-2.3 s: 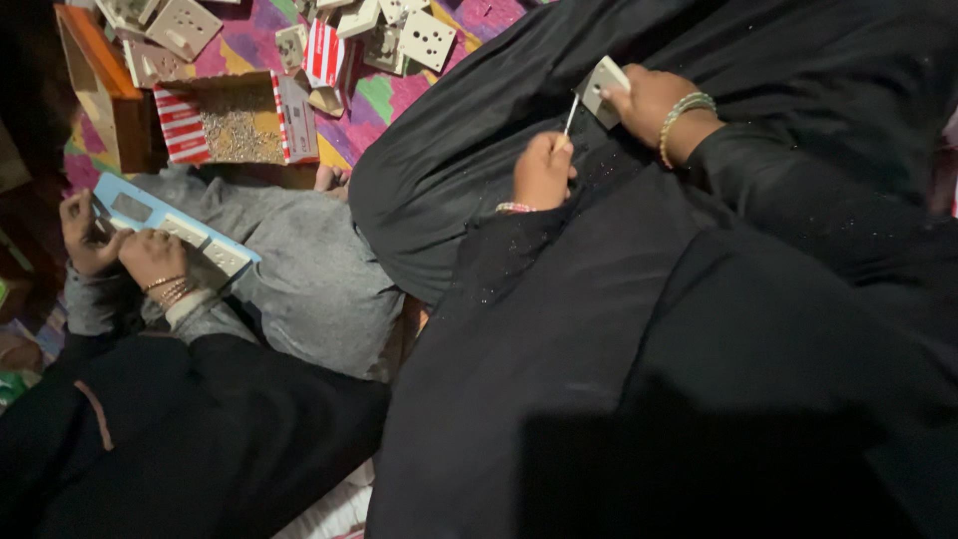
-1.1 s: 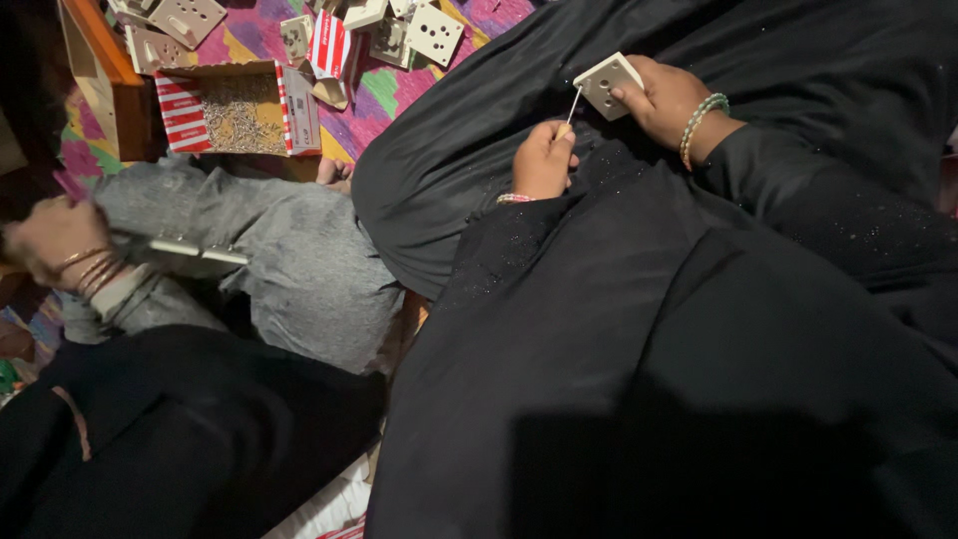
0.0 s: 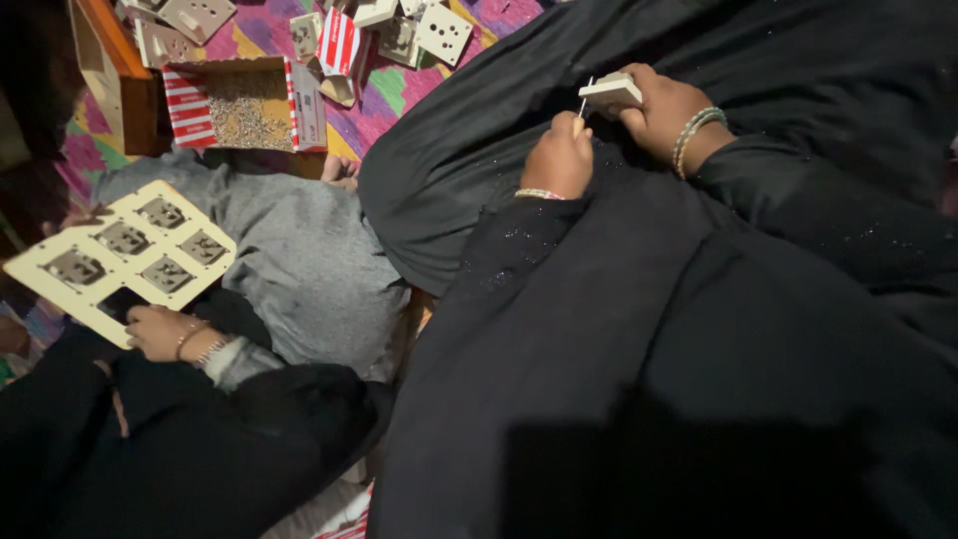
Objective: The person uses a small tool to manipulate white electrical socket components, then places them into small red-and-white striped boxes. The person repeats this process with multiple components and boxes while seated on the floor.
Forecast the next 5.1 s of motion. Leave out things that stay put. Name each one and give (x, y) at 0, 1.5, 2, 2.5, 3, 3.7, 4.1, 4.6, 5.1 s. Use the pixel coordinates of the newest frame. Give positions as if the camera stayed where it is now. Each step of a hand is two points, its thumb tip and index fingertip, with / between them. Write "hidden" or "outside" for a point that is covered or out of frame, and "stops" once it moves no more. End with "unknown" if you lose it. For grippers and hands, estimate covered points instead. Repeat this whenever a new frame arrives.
small screwdriver: (582, 109) (572, 87) hidden hidden hidden hidden hidden hidden (582, 118)
white electrical socket: (611, 94) (609, 99) (373, 16) outside hidden hidden hidden hidden hidden
small red-and-white striped box: hidden hidden hidden hidden hidden outside outside (597, 105) (602, 129)
left hand: (584, 129)/(572, 122) (596, 115)/(575, 106) (361, 3)/(348, 14) outside outside outside outside (595, 143)/(563, 102) (609, 156)/(580, 126)
right hand: (616, 109)/(622, 76) (619, 102)/(600, 99) (596, 152)/(590, 141) (591, 155)/(587, 150) (594, 156)/(590, 156) (577, 161)/(581, 153) (578, 136)/(575, 122) (612, 122)/(589, 90) (603, 163)/(612, 98)

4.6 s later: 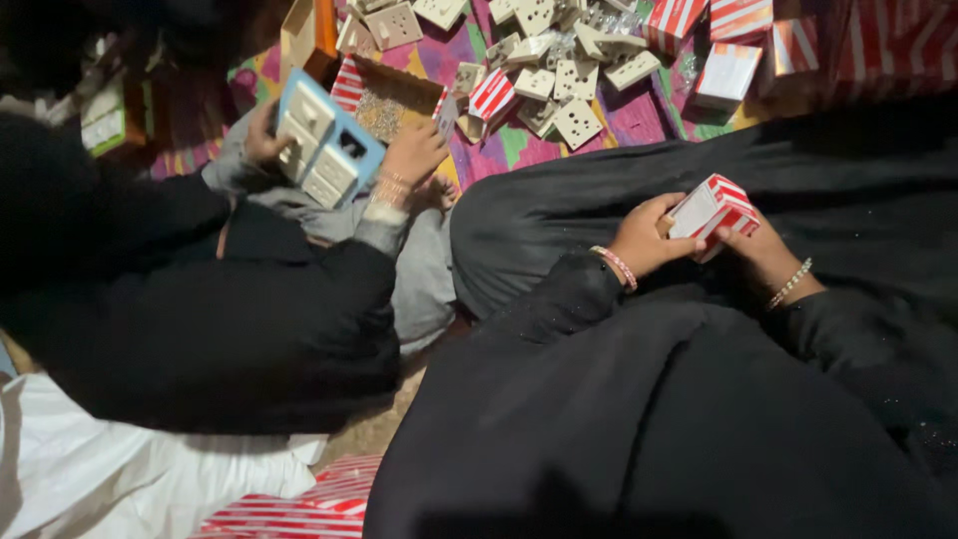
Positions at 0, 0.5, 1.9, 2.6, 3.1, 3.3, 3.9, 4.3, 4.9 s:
small screwdriver: hidden (696, 218) (703, 217) (688, 240) (675, 259) (674, 258) (677, 238) (685, 214) (696, 179)
small red-and-white striped box: (713, 216) (709, 235) (705, 248) (709, 244) (707, 248) (706, 249) (711, 240) (728, 227) (722, 227)
left hand: (698, 243)/(685, 200) (705, 259)/(690, 225) (696, 236)/(676, 219) (678, 242)/(674, 241) (664, 260)/(660, 269) (668, 258)/(659, 263) (666, 246)/(652, 246) (665, 233)/(638, 223) (697, 226)/(696, 198)
right hand: (720, 234)/(708, 204) (696, 263)/(729, 216) (698, 274)/(720, 223) (704, 271)/(726, 222) (707, 270)/(724, 222) (707, 271)/(720, 224) (714, 267)/(729, 219) (730, 261)/(759, 217) (714, 262)/(740, 203)

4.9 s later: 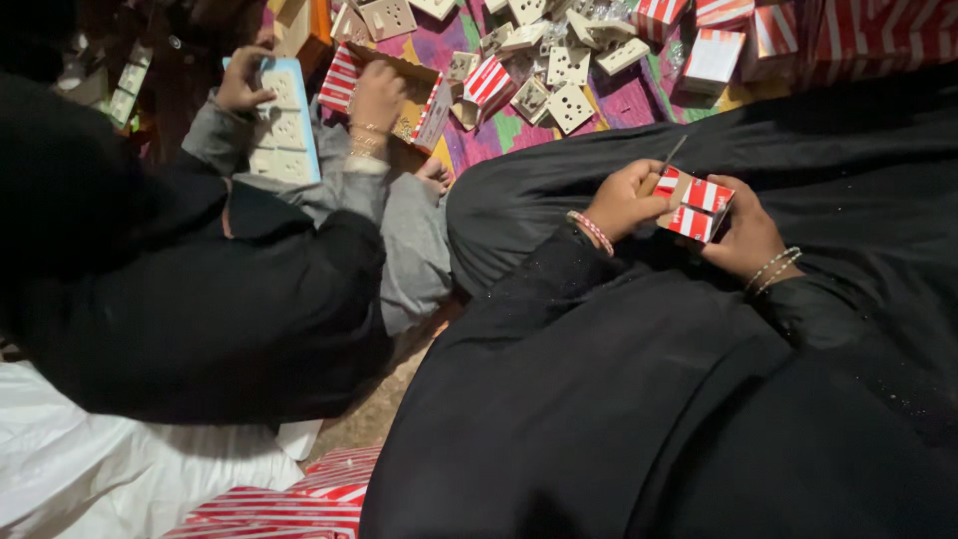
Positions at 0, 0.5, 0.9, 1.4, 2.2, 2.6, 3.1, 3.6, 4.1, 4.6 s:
small screwdriver: (669, 157) (672, 183) (682, 191) (698, 201) (693, 199) (692, 171) (687, 191) (708, 205) hidden hidden
small red-and-white striped box: (695, 205) (717, 204) (699, 206) (698, 202) (700, 219) (693, 227) (704, 215) stops
white plastic wrapper: hidden hidden hidden hidden (682, 222) (678, 227) (683, 214) (682, 210) (680, 205) (681, 202)
left hand: (670, 203)/(670, 177) (675, 211)/(658, 197) (691, 219)/(681, 204) (686, 227)/(671, 220) (683, 197)/(680, 186) (680, 182)/(670, 183) (678, 187)/(670, 187) (688, 212)/(681, 203) (675, 208)/(674, 196) (676, 206)/(662, 192)
right hand: (688, 240)/(712, 181) (706, 239)/(724, 180) (691, 240)/(711, 188) (690, 235)/(715, 181) (699, 250)/(696, 194) (699, 254)/(690, 201) (704, 249)/(707, 182) (705, 241)/(709, 187) (707, 236)/(715, 179) (715, 235)/(719, 181)

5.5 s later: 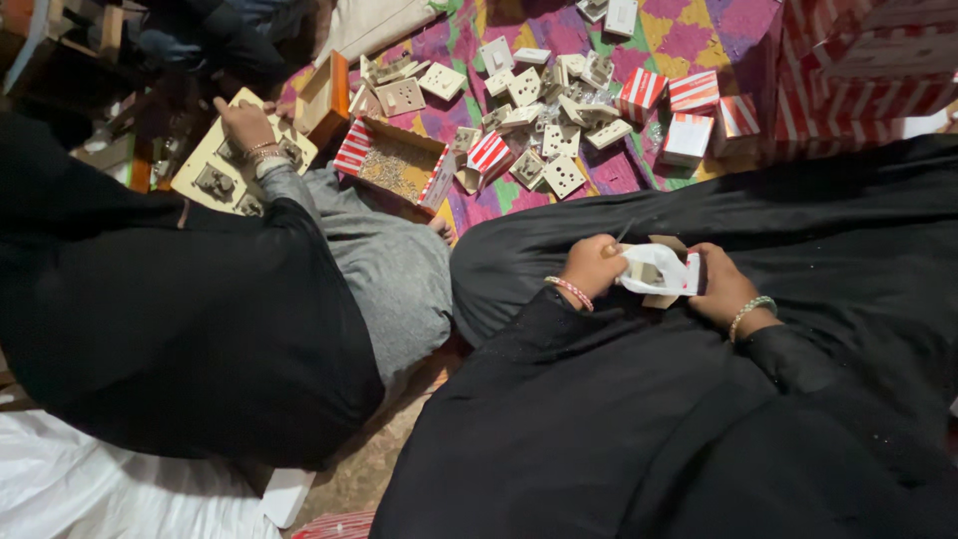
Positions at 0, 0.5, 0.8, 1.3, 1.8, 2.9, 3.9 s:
small screwdriver: (620, 238) (592, 223) (595, 221) (600, 218) (604, 216) (565, 214) (607, 223)
small red-and-white striped box: (683, 274) (689, 274) (700, 265) (735, 234) (661, 230) (613, 210) (659, 238)
white plastic wrapper: (647, 269) (632, 263) (633, 322) (634, 310) (611, 286) (604, 264) (618, 291)
white electrical socket: (651, 274) (624, 283) (623, 268) stops
left hand: (624, 260)/(619, 255) (601, 248)/(603, 240) (609, 307)/(621, 294) (614, 295)/(622, 283) (631, 245)/(622, 237) (595, 209)/(592, 208) (631, 234)/(627, 227)
right hand: (689, 297)/(694, 251) (697, 294)/(701, 245) (720, 288)/(717, 240) (752, 267)/(775, 219) (665, 276)/(694, 230) (621, 230)/(608, 209) (644, 273)/(645, 258)

